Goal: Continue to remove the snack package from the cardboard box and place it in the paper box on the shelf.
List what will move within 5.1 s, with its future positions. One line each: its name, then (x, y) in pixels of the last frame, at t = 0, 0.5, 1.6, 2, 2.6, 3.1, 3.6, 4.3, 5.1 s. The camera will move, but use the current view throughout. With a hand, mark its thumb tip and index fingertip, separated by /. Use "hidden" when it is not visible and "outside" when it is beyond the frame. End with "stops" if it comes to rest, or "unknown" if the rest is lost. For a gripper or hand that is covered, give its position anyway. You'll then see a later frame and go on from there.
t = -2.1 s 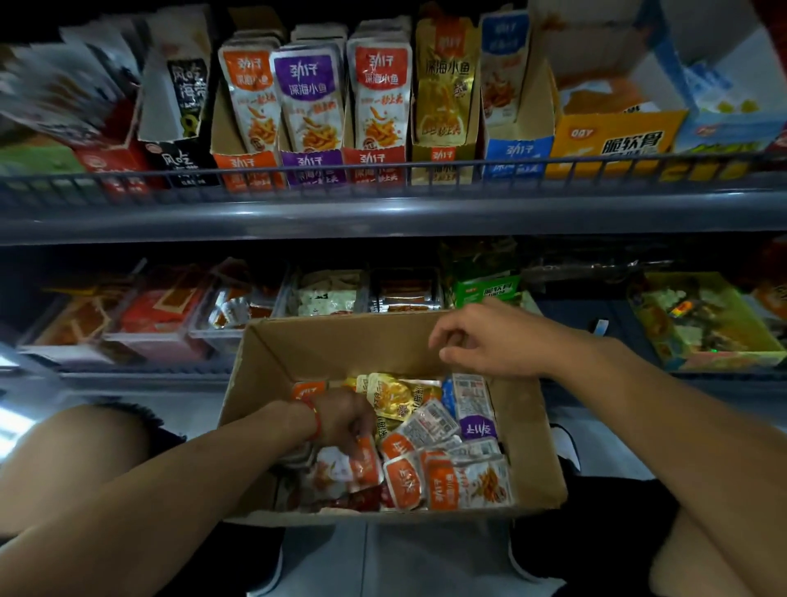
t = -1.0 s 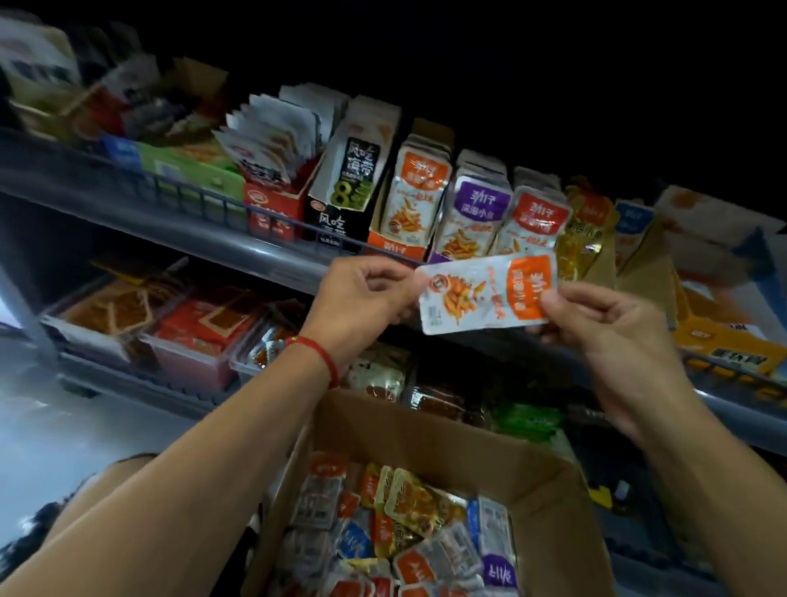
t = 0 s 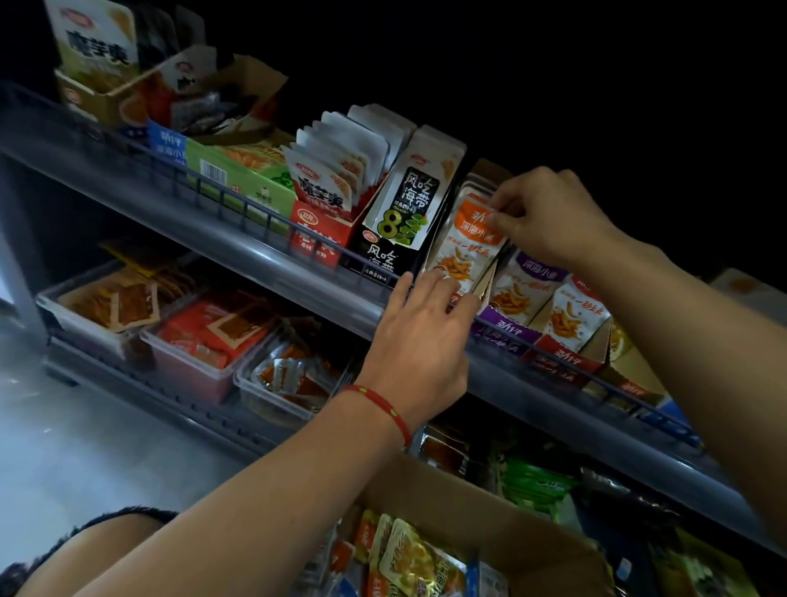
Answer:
orange and white snack packet: (315, 547) (315, 547) (315, 547) (315, 547) (342, 555) (497, 519) (516, 390) (480, 232) (467, 246)
left hand: (452, 347)/(473, 299) (454, 347)/(474, 297) (448, 369)/(473, 342) (415, 527)/(418, 523) (367, 554)/(369, 536) (492, 537)/(488, 513) (494, 398)/(477, 384) (398, 303)/(395, 261) (401, 307)/(397, 267)
right hand: (487, 211)/(488, 200) (488, 207)/(494, 185) (551, 285)/(541, 273) (508, 534)/(494, 520) (512, 565)/(495, 548) (540, 531)/(535, 516) (583, 387)/(581, 391) (510, 180)/(512, 172) (504, 192)/(510, 185)

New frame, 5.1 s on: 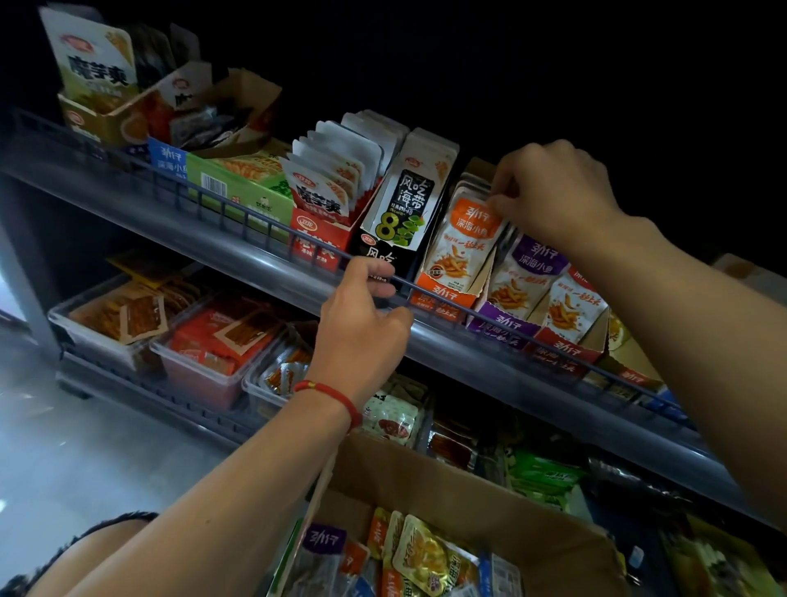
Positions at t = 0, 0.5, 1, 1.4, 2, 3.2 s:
orange and white snack packet: outside outside outside outside (524, 518) (473, 232)
left hand: (401, 307)/(395, 268) (450, 444)/(463, 439) outside outside (536, 505)/(523, 496) (428, 287)/(424, 271)
right hand: (497, 190)/(503, 182) (527, 424)/(519, 431) (534, 561)/(525, 562) (545, 566)/(534, 559) (561, 502)/(554, 500) (510, 193)/(515, 180)

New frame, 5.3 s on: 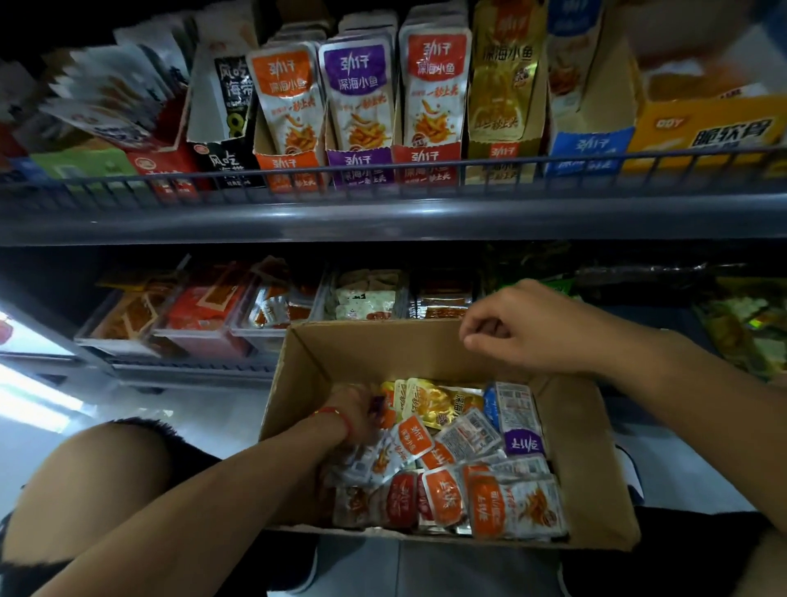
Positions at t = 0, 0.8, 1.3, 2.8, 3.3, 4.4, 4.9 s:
purple and white snack packet: (363, 425) (450, 242) (348, 8) (357, 105) stops
orange and white snack packet: (393, 453) (393, 453) (393, 453) (393, 453) (388, 435) (425, 299) (280, 66)
left hand: (389, 429)/(382, 402) (352, 231)/(359, 210) (337, 215)/(349, 150) (381, 307)/(398, 289) (398, 461)/(399, 407) (407, 317)/(417, 301) (274, 208)/(266, 167)
right hand: (461, 338)/(456, 338) (498, 222)/(489, 215) outside (437, 191)/(442, 186) (478, 308)/(469, 303) (465, 277)/(458, 273) outside

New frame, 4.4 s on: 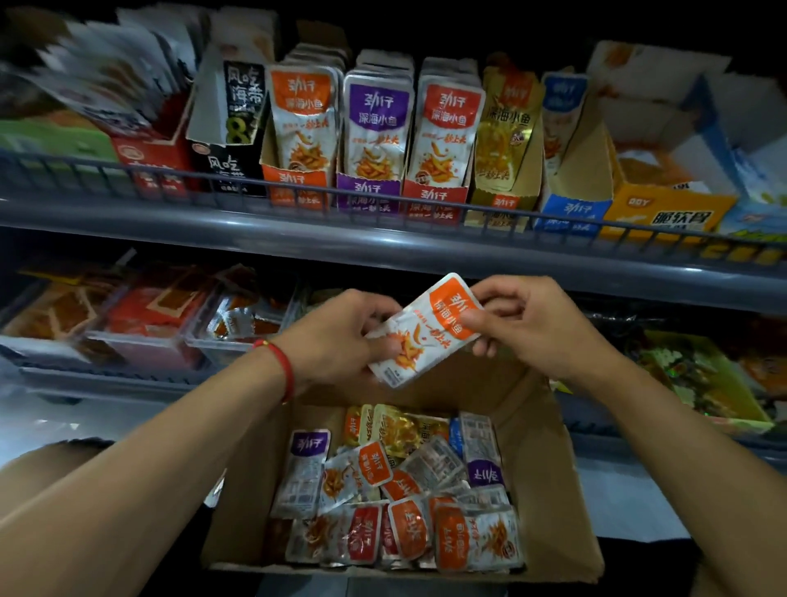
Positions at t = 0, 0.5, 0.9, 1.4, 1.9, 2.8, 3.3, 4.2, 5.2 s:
orange and white snack packet: (424, 330) (330, 92) (291, 103) (302, 125) stops
purple and white snack packet: (301, 473) (301, 473) (301, 473) (301, 473) (301, 473) (302, 480) (345, 421) (470, 247) (371, 132)
left hand: (406, 345)/(416, 331) (281, 222)/(280, 180) (305, 238)/(304, 180) (307, 233)/(307, 170) (304, 240)/(309, 175) (331, 469)/(316, 446) (358, 468)/(354, 433) (358, 228)/(364, 215) (355, 242)/(370, 199)
right hand: (466, 313)/(458, 308) (363, 36)/(365, 38) (289, 34)/(296, 23) (294, 63)/(300, 45) (297, 44)/(300, 29) (431, 363)/(422, 358) (439, 370)/(433, 370) (526, 234)/(519, 220) (384, 87)/(387, 54)

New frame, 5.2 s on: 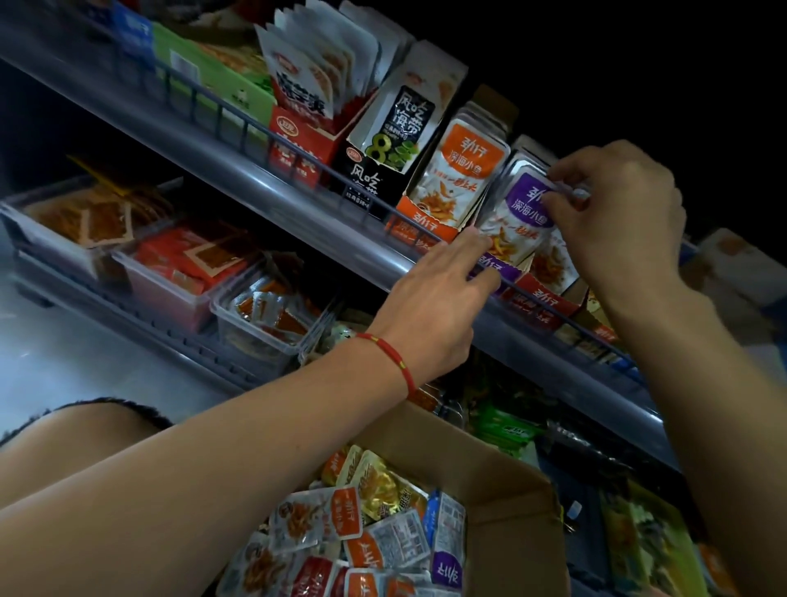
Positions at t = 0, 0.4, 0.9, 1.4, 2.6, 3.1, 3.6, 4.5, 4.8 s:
orange and white snack packet: outside outside outside outside (475, 404) (500, 260) (462, 163) (455, 174) (455, 174)
left hand: (455, 307)/(489, 275) (457, 305)/(490, 277) (461, 326)/(486, 312) outside/(409, 584) (488, 395)/(488, 383) (412, 246)/(423, 238) (366, 216)/(373, 194) (401, 293)/(418, 279) (422, 436)/(440, 423)
right hand: (554, 186)/(570, 160) (549, 188)/(565, 157) (568, 252)/(569, 225) (505, 473)/(492, 458) (504, 442)/(498, 412) (559, 232)/(558, 223) (504, 115)/(506, 104) (475, 281)/(469, 274) (484, 455)/(478, 456)

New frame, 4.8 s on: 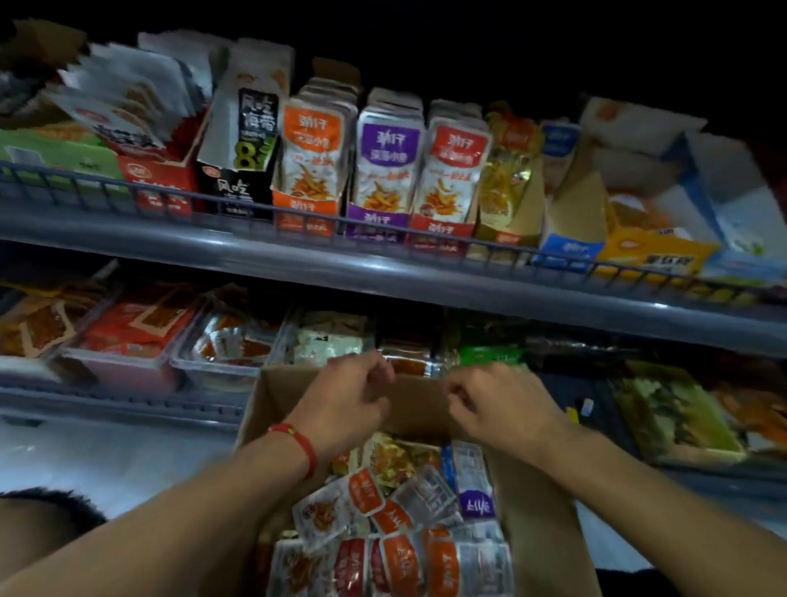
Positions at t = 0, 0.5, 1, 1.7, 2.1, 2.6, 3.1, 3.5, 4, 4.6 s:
orange and white snack packet: (338, 507) (360, 481) (383, 455) (404, 343) (361, 200) (304, 157) (311, 154) stops
right hand: (446, 390)/(445, 393) (462, 431)/(457, 424) (454, 427)/(451, 417) (447, 351)/(437, 338) (402, 184)/(397, 181) (305, 118)/(306, 100) (307, 105)/(316, 79) (308, 108)/(313, 73) (428, 360)/(430, 347) (462, 410)/(454, 396)

